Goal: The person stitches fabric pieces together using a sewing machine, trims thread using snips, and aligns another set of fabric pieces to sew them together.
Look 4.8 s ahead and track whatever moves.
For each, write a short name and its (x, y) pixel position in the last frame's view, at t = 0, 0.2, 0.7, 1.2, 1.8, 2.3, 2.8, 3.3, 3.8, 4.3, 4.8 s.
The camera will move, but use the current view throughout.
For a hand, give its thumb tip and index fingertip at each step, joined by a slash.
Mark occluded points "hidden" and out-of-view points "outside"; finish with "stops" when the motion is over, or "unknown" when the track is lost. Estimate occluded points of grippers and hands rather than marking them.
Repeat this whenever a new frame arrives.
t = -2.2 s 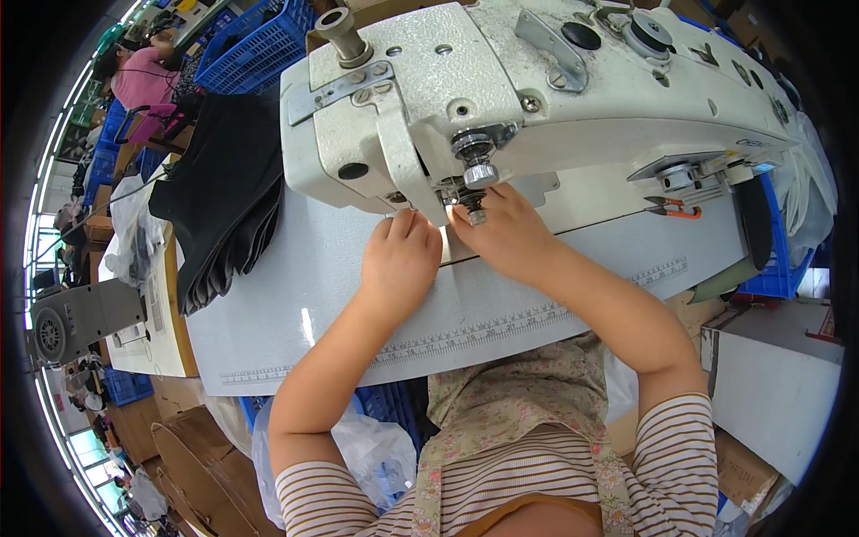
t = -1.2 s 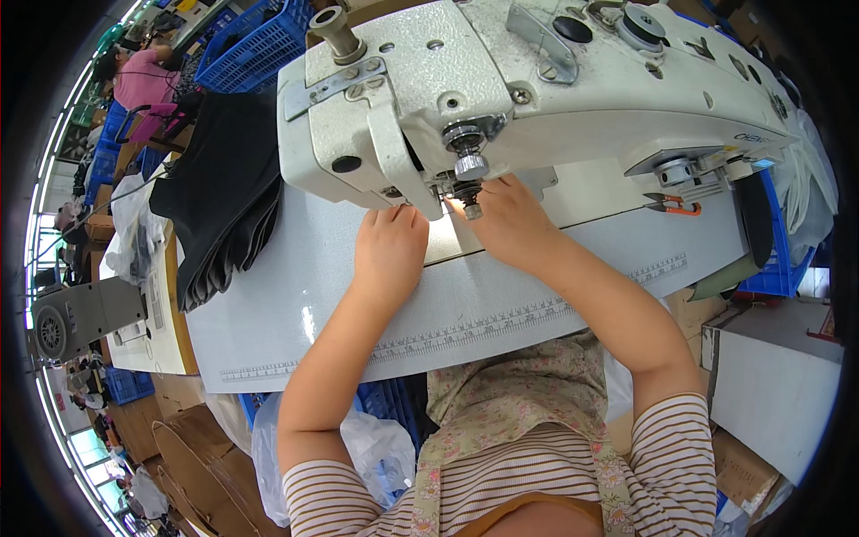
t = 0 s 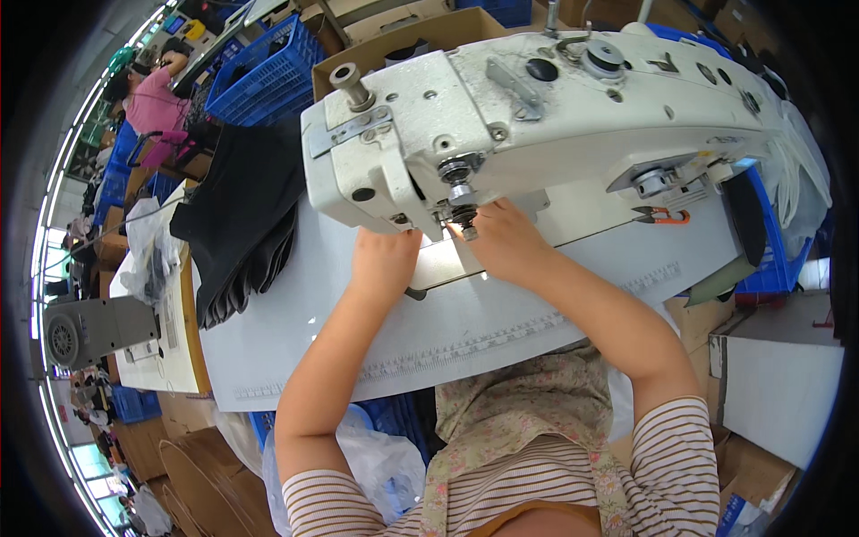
grey stitched fabric bootie: hidden hidden (281, 209) (361, 417) (437, 468) (439, 469) (416, 425) (439, 415) (448, 399) (438, 370) (394, 332)
orange thread snips: (660, 216) (660, 216) (646, 222) (517, 338) (442, 445) (458, 429) (520, 392) (556, 381) (563, 348) (578, 323) (617, 352)
left hand: (407, 236)/(406, 227) (405, 221)/(403, 212) (255, 209)/(256, 195) (312, 407)/(312, 383) (410, 459)/(417, 434) (414, 461)/(422, 438) (346, 389)/(363, 367) (360, 416)/(395, 375) (338, 416)/(365, 376) (325, 437)/(380, 373) (323, 390)/(354, 352)
right hand: (476, 241)/(465, 232) (503, 247)/(490, 235) (657, 237)/(653, 213) (525, 337)/(501, 314) (452, 438)/(428, 415) (463, 422)/(448, 396) (487, 426)/(503, 377) (498, 419)/(537, 367) (518, 378)/(552, 346) (546, 347)/(558, 342) (627, 340)/(574, 336)

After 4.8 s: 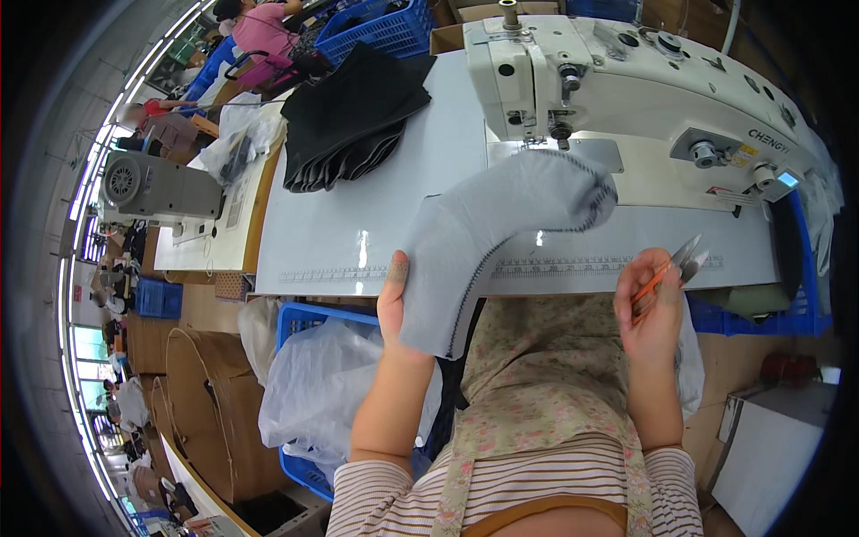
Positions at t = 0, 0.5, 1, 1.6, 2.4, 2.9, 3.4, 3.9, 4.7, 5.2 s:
grey stitched fabric bootie: (476, 222) (462, 199) (437, 199) (442, 199) (452, 200) (462, 221) (469, 228) (483, 239) (490, 247) (492, 248)
orange thread snips: (668, 271) (570, 319) (523, 365) (523, 360) (557, 370) (592, 303) (629, 272) (609, 260) (639, 258) (643, 268)
left hand: (391, 255)/(432, 233) (385, 253)/(425, 228) (359, 258)/(404, 219) (360, 274)/(405, 222) (356, 268)/(401, 231) (370, 266)/(417, 234) (368, 280)/(414, 243) (389, 334)/(427, 275) (390, 333)/(433, 274) (374, 289)/(441, 254)
right hand: (677, 267)/(631, 259) (553, 336)/(549, 299) (514, 398)/(516, 360) (511, 385)/(519, 371) (558, 403)/(541, 363) (576, 332)/(571, 290) (595, 290)/(602, 260) (574, 254)/(579, 250) (597, 253)/(598, 252) (598, 263)/(601, 260)

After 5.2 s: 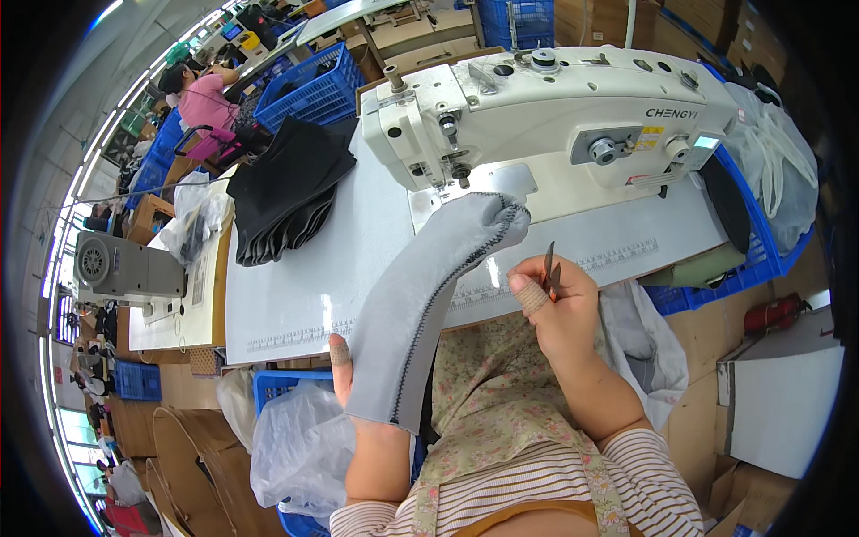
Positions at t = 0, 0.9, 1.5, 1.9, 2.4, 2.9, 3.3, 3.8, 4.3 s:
grey stitched fabric bootie: (419, 289) (420, 299) (426, 290) (418, 292) (421, 293) (423, 294) (426, 295) (438, 316) (429, 323)
orange thread snips: (552, 274) (547, 276) (557, 291) (533, 281) (530, 279) (533, 279) (594, 262) (545, 231) (518, 209)
left hand: (323, 342)/(376, 303) (351, 394)/(388, 333) (328, 348)/(376, 307) (327, 354)/(367, 310) unknown
right hand: (507, 281)/(510, 277) (509, 276)/(524, 266) (524, 305)/(541, 273) (522, 298)/(539, 263) (524, 294)/(539, 266) (525, 294)/(540, 267) (560, 285)/(579, 245) (495, 250)/(514, 209) (476, 232)/(505, 215)

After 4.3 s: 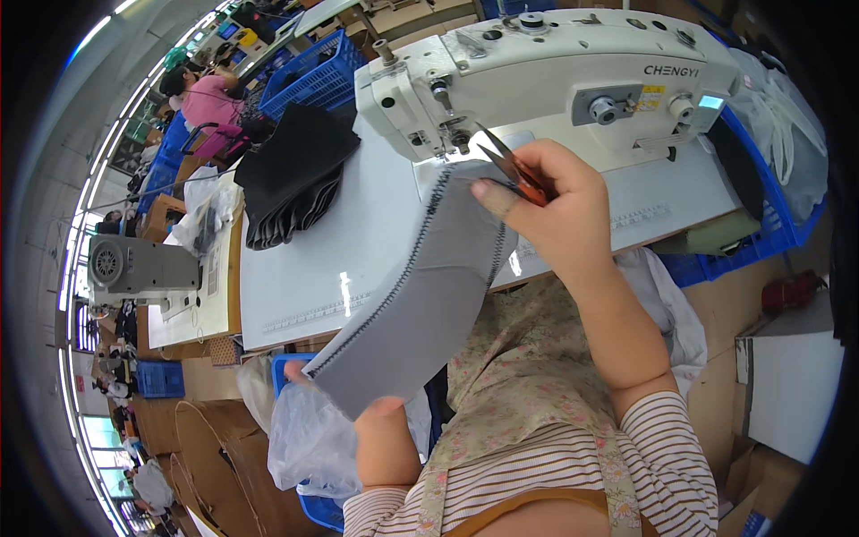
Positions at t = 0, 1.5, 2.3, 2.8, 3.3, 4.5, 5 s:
grey stitched fabric bootie: (429, 289) (325, 254) hidden hidden hidden hidden hidden
orange thread snips: (513, 166) (511, 185) (562, 196) (570, 188) (567, 182) (490, 245) (563, 158)
black fabric upper panel: hidden hidden (290, 174) (281, 182) (183, 213) (343, 270) (346, 251)
left hand: (290, 376)/(336, 321) (289, 304)/(305, 276) (334, 158)/(333, 158) (321, 169)/(323, 169) (125, 215)/(124, 227) (371, 298)/(370, 271) (433, 212)/(416, 206)
right hand: (471, 192)/(500, 174) (500, 196)/(509, 185) (546, 203)/(554, 202) (558, 193)/(560, 192) (554, 185)/(556, 183) (506, 244)/(498, 229) (546, 199)/(555, 167)

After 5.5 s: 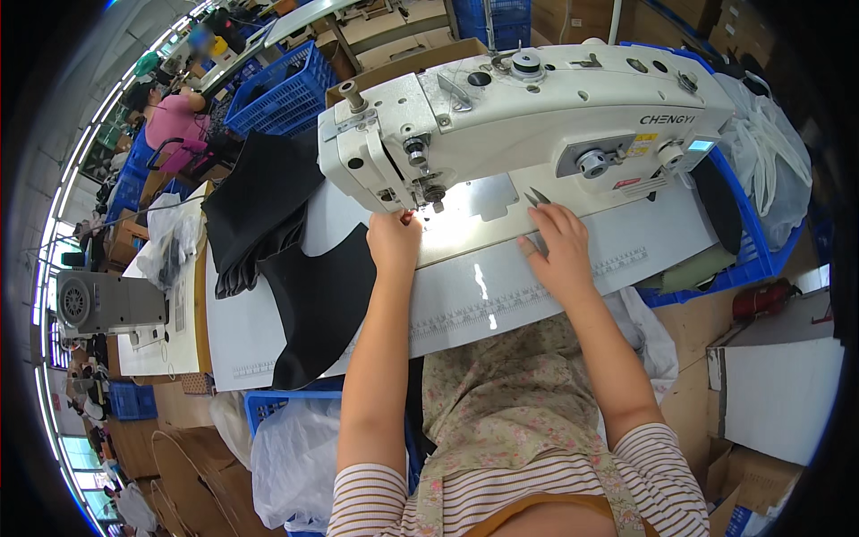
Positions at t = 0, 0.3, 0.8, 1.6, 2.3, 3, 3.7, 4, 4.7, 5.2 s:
orange thread snips: (541, 203) (536, 203) (552, 218) (552, 218) (552, 218) (552, 218) (552, 218) (552, 218) (552, 218) (562, 198)
black fabric upper panel: (319, 298) (319, 298) (319, 298) (319, 298) (319, 298) (312, 301) (312, 295) (312, 302) (316, 316) (329, 321)
black fabric sole piece: hidden hidden hidden hidden hidden (720, 197) (715, 195) (746, 224) (479, 278) (485, 275)
left hand: (410, 224)/(407, 219) (408, 221)/(405, 220) (419, 223)/(411, 225) (424, 233)/(418, 234) (400, 215)/(397, 207) (377, 280)/(365, 261) (371, 278)/(361, 258) (365, 291)/(360, 261) (376, 289)/(367, 259) (354, 295)/(366, 260)
right hand: (523, 242)/(533, 212) (521, 240)/(529, 212) (362, 268)/(395, 195) (427, 241)/(426, 235) (440, 242)/(431, 233) (468, 271)/(467, 268) (702, 200)/(705, 197) (762, 219)/(765, 208) (506, 319)/(504, 292) (541, 238)/(554, 203)

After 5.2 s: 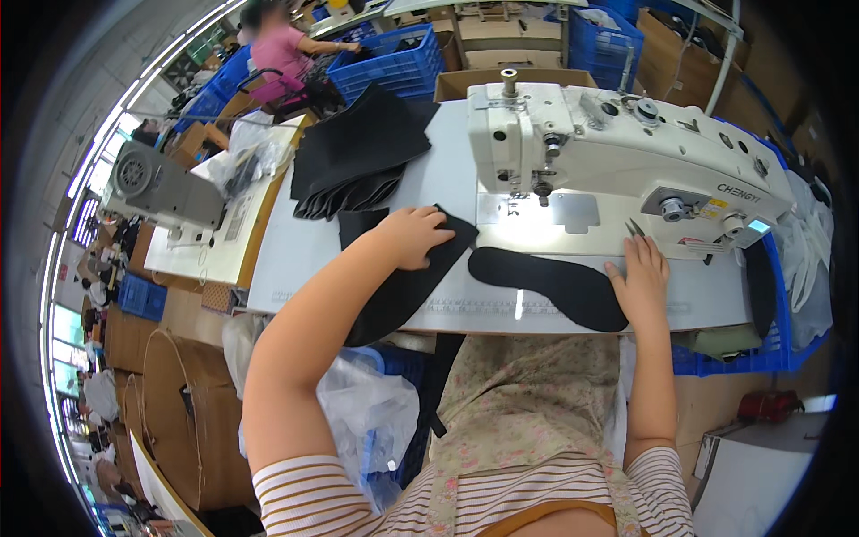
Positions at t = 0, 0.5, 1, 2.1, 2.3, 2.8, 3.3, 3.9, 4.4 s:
orange thread snips: (638, 236) (655, 247) stops
black fabric upper panel: (396, 275) (435, 303) (447, 295) (467, 290) (466, 290) (468, 282) (475, 280) stops
black fabric sole piece: (550, 283) (568, 287) (589, 279) (595, 274) (595, 273) (598, 264) (601, 257) stops
left hand: (427, 260)/(449, 233) (461, 278)/(473, 240) (472, 257)/(463, 213) (498, 273)/(509, 237) (496, 274)/(509, 238) (499, 267)/(513, 233) (503, 257)/(511, 225) (504, 257)/(510, 226) (502, 260)/(506, 230)
right hand: (609, 266)/(628, 240) (526, 284)/(517, 265) (545, 264)/(539, 237) (541, 260)/(527, 240) (540, 259)/(527, 240) (540, 251)/(529, 237) (543, 244)/(537, 233) (544, 243)/(534, 230) (555, 247)/(548, 231)

